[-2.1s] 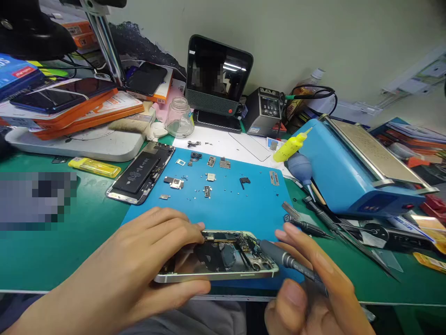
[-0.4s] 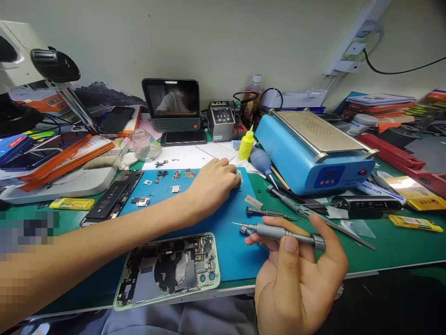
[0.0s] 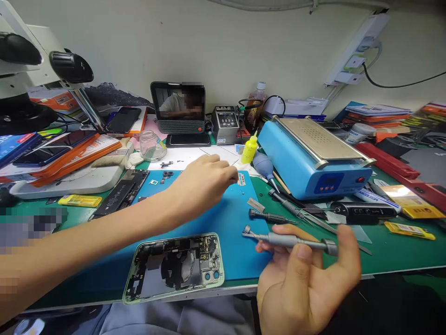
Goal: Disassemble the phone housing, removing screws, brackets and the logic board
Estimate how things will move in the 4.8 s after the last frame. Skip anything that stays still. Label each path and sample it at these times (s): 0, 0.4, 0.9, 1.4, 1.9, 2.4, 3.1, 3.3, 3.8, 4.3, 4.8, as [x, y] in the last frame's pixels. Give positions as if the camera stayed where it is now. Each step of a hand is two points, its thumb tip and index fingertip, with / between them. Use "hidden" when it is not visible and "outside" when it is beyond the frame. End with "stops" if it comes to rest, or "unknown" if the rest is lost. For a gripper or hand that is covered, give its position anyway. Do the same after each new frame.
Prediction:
light green phone housing: [175, 267] [175, 267] [153, 268] [130, 241] [134, 234] [132, 234] [117, 228] [125, 240] [153, 252] [170, 266] [170, 266]
phone logic board: [183, 245] [183, 245] [166, 243] [159, 222] [169, 221] [172, 220] [169, 220] [164, 231] [191, 239] [185, 240] [181, 240]
dark grey precision screwdriver: [289, 242] [288, 223] [300, 234] stops
light grey precision screwdriver: [249, 232] [249, 232] [237, 241] [179, 215] [177, 210] [163, 218] [166, 219] [172, 212] [185, 214] [257, 235] [303, 224]
left hand: [231, 193]/[228, 182] [152, 303]/[158, 235] [119, 287]/[128, 233] [106, 299]/[132, 209] [128, 293]/[148, 207] [126, 323]/[145, 208] [125, 300]/[139, 206] [114, 287]/[120, 217] [164, 249]/[171, 238] [207, 232]/[202, 233] [236, 209]/[238, 194]
right hand: [301, 236]/[336, 224] [293, 235]/[279, 213] [250, 246]/[252, 233] [209, 222]/[218, 196] [202, 227]/[205, 199] [201, 233]/[183, 212] [204, 233]/[190, 206] [207, 230]/[204, 198] [226, 225]/[239, 190] [252, 236]/[277, 206] [293, 215]/[303, 194]

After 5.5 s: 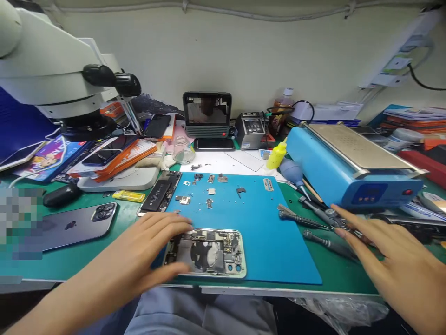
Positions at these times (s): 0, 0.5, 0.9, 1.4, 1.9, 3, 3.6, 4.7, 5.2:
light green phone housing: [205, 253] [200, 257] [195, 261] [188, 258] [186, 256] [185, 258] [193, 249] [203, 253] [203, 253]
phone logic board: [211, 236] [219, 241] [213, 245] [212, 247] [210, 245] [215, 245] stops
light grey precision screwdriver: [336, 220] [301, 222] stops
left hand: [186, 261]/[192, 230] [184, 290]/[186, 238] [186, 300]/[188, 239] [190, 303]/[191, 235] [192, 293]/[190, 243] [190, 244]/[188, 246] [189, 238]/[194, 237] [194, 251]/[196, 240] [192, 249]/[195, 240]

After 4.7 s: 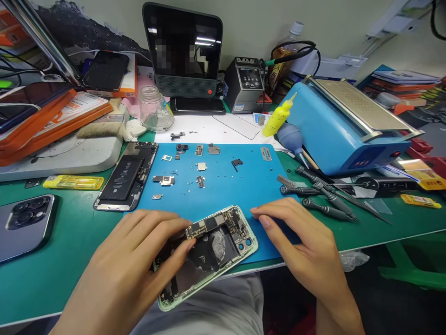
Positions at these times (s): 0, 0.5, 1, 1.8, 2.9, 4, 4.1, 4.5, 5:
light green phone housing: [208, 257] [208, 255] [205, 256] [203, 255] [208, 258] [211, 251] [214, 251] [212, 253] [221, 248]
phone logic board: [212, 224] [212, 223] [210, 225] [210, 223] [212, 229] [213, 238] [214, 238] [212, 230] [218, 232]
left hand: [190, 245]/[192, 230] [187, 242]/[190, 229] [185, 238]/[190, 233] [185, 237]/[190, 235] [185, 249]/[190, 235] [179, 250]/[195, 244] [179, 250]/[195, 243] [186, 251]/[196, 229] [221, 253]/[219, 220]
right hand: [262, 215]/[253, 214] [248, 212]/[242, 212] [234, 209]/[235, 216] [238, 208]/[237, 219] [235, 211]/[228, 212] [236, 209]/[231, 213] [240, 206]/[232, 210] [248, 203]/[238, 206] [252, 202]/[241, 205]

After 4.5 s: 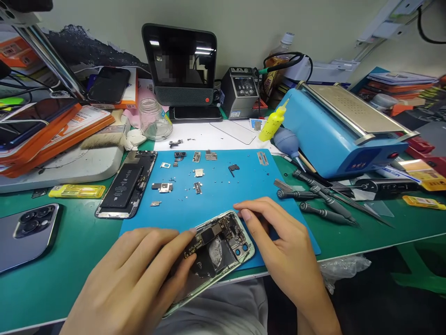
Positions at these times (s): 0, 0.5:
light green phone housing: [208, 259] [216, 253]
left hand: [182, 257]/[192, 235] [216, 259]/[215, 226]

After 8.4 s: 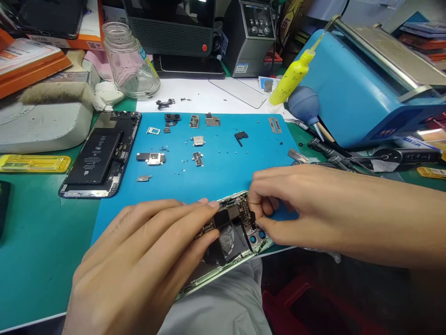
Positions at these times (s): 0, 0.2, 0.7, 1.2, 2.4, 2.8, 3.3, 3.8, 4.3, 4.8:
light green phone housing: [222, 245] [222, 244] [224, 241] [216, 254] [216, 254] [216, 254] [216, 254] [219, 260] [236, 249] [240, 244]
phone logic board: [223, 218] [224, 217] [226, 217] [210, 212] [57, 229] [102, 212] [95, 214] [82, 222] stops
left hand: [203, 237]/[214, 210] [203, 237]/[213, 212] [207, 237]/[215, 212] [191, 225]/[202, 208] outside/[22, 224] [57, 221]/[81, 199] [33, 232]/[60, 210] [195, 263]/[185, 213] [200, 248]/[209, 199] [225, 250]/[224, 204]
right hand: [255, 219]/[272, 226] [257, 219]/[269, 225] [258, 220]/[273, 228] [259, 177]/[256, 194] [268, 160]/[262, 179] [272, 157]/[259, 178] [280, 157]/[260, 180] [291, 151]/[265, 157] [380, 175]/[351, 166] [403, 181]/[385, 176]

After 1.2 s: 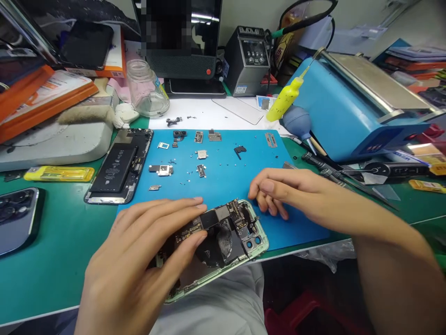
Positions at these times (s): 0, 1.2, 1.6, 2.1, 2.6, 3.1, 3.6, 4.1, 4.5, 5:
light green phone housing: [213, 251] [213, 251] [213, 251] [213, 251] [218, 256] [232, 249] [236, 247] [239, 247] [250, 236] [256, 233]
phone logic board: [211, 219] [80, 231] [118, 217] [113, 219] [103, 225] stops
left hand: [195, 229]/[205, 215] [33, 246]/[54, 225] [83, 223]/[102, 205] [67, 232]/[87, 214] [197, 265]/[190, 219] [202, 252]/[211, 207] [224, 255]/[224, 212] [204, 272]/[238, 228] [218, 266]/[247, 231] [221, 265]/[249, 242]
right hand: [253, 190]/[252, 203] [260, 175]/[258, 190] [263, 172]/[256, 189] [269, 174]/[256, 191] [279, 168]/[260, 171] [359, 189]/[337, 180] [385, 194]/[372, 189] [359, 191]/[367, 179] outside [318, 204]/[309, 196]

